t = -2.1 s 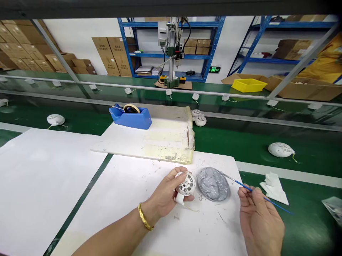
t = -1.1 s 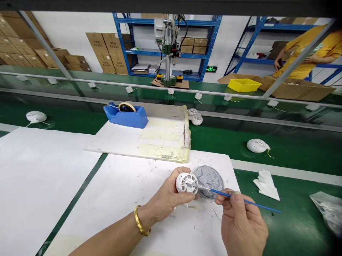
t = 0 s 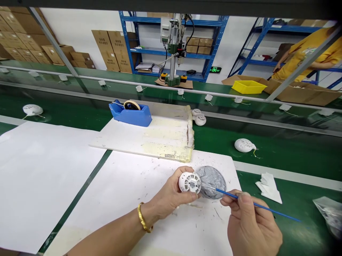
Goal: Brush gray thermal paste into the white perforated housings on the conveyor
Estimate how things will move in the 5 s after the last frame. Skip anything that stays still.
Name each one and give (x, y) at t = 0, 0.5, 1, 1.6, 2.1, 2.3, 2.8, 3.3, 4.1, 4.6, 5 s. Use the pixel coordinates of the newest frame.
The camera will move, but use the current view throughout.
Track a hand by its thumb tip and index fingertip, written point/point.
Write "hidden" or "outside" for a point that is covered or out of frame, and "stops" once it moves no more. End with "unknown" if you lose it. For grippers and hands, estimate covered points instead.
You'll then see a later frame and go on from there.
blue paintbrush: (248, 202) (248, 193) (260, 194) (263, 199) (263, 197) (263, 197) (262, 196) (259, 198) (257, 196) (250, 194) (255, 194)
white perforated housing: (190, 183) (183, 181) (177, 175) (182, 171) (165, 149) (103, 118) (101, 98) stops
white perforated housing: (244, 145) (244, 145) (244, 145) (244, 145) (244, 145) (244, 145) (244, 145) (213, 132) (192, 150) (181, 163) (187, 167)
left hand: (199, 197)/(195, 173) (191, 177)/(188, 172) (183, 172)/(181, 166) (180, 178)/(179, 160) (163, 156)/(157, 142) (113, 123)/(102, 119) (159, 123)/(158, 113) (204, 141)/(210, 133) (168, 157)/(170, 149) (170, 155)/(178, 159) (176, 161)/(179, 159)
right hand: (241, 194)/(238, 196) (251, 189)/(249, 193) (261, 193)/(259, 192) (261, 193)/(255, 191) (270, 198)/(263, 193) unknown

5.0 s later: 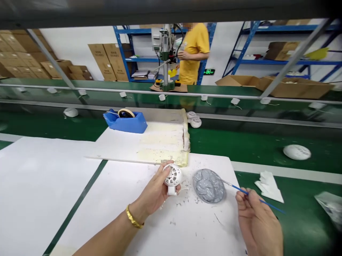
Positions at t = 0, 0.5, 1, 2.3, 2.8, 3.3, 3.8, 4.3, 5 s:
blue paintbrush: (253, 196) (254, 195) (237, 197) (264, 201) (236, 204) (233, 203) (229, 195) (226, 192) (237, 196)
white perforated housing: (172, 175) (186, 180) (188, 186) (184, 187) (198, 181) (204, 182) (205, 187) (205, 192) (167, 168)
left hand: (170, 167)/(174, 164) (188, 189)/(185, 168) (199, 201)/(193, 173) (199, 203)/(189, 173) (206, 193)/(194, 166) (211, 192)/(198, 166) (212, 204)/(204, 171) (214, 213)/(209, 176) (171, 179)/(167, 157)
right hand: (250, 192)/(250, 195) (255, 189)/(251, 191) (237, 193)/(234, 194) (273, 199)/(261, 199) (224, 199)/(227, 194) (216, 190)/(221, 189) (219, 193)/(213, 189) (215, 192)/(209, 188) (222, 190)/(219, 184)

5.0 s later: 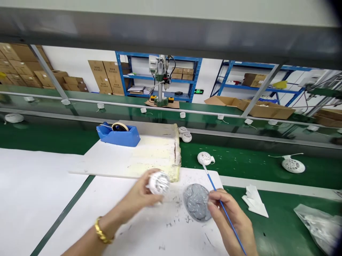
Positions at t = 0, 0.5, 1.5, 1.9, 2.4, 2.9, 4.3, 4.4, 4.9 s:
blue paintbrush: (224, 210) (236, 215) (236, 206) (234, 204) (236, 209) (238, 211) (231, 221) (231, 222) (248, 224)
white perforated housing: (159, 183) (82, 141) (87, 132) stops
white perforated housing: (205, 158) (205, 158) (192, 147) (163, 172) (159, 188) (165, 194) (182, 203) (181, 204) (178, 203)
left hand: (162, 195)/(159, 171) (98, 141)/(85, 134) (188, 148)/(188, 140) (157, 166)/(163, 164) (167, 188)/(166, 177) (164, 182)/(169, 178) (196, 226)/(190, 192) (195, 225)/(189, 192) (193, 224)/(186, 190)
right hand: (211, 205)/(208, 198) (234, 217)/(226, 209) (230, 200)/(226, 200) (232, 200)/(229, 201) (236, 207)/(236, 206) (237, 207)/(238, 206) (220, 217)/(218, 216) (219, 218)/(217, 217) (232, 215)/(230, 216)

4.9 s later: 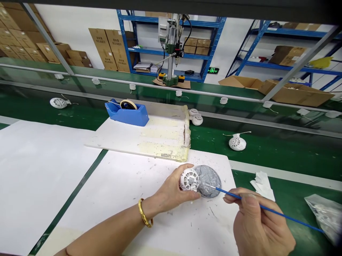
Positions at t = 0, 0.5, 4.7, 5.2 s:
white perforated housing: (189, 181) (192, 177) (72, 99) (72, 99)
white perforated housing: (237, 144) (237, 144) (237, 144) (202, 132)
left hand: (201, 199)/(195, 169) (200, 192)/(193, 162) unknown
right hand: (244, 196)/(241, 196) (267, 206)/(254, 197) unknown

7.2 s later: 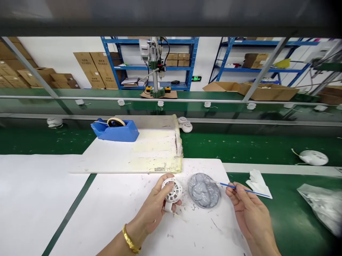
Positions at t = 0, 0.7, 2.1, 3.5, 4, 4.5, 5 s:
blue paintbrush: (242, 189) (246, 190) (240, 205) hidden hidden (253, 196) (255, 202)
white perforated housing: (172, 190) (179, 191) (179, 198) (72, 128) stops
white perforated housing: (314, 157) (314, 157) (314, 157) (314, 157) (264, 150) (245, 132) (178, 174)
left hand: (173, 180)/(174, 178) (184, 195)/(181, 178) (190, 204)/(185, 182) unknown
right hand: (237, 185)/(235, 185) (247, 187)/(244, 190) (231, 199)/(229, 199) unknown

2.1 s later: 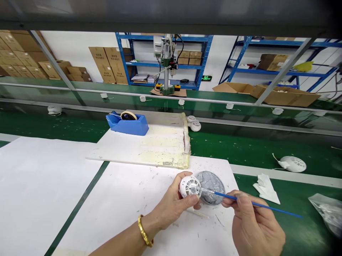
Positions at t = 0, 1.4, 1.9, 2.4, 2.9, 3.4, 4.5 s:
blue paintbrush: (248, 202) hidden hidden (262, 197) (262, 203) (260, 198) (244, 188)
white perforated housing: (190, 188) (106, 114) stops
white perforated housing: (292, 164) (292, 164) (273, 154) (253, 134) (190, 166) (192, 181) (194, 181)

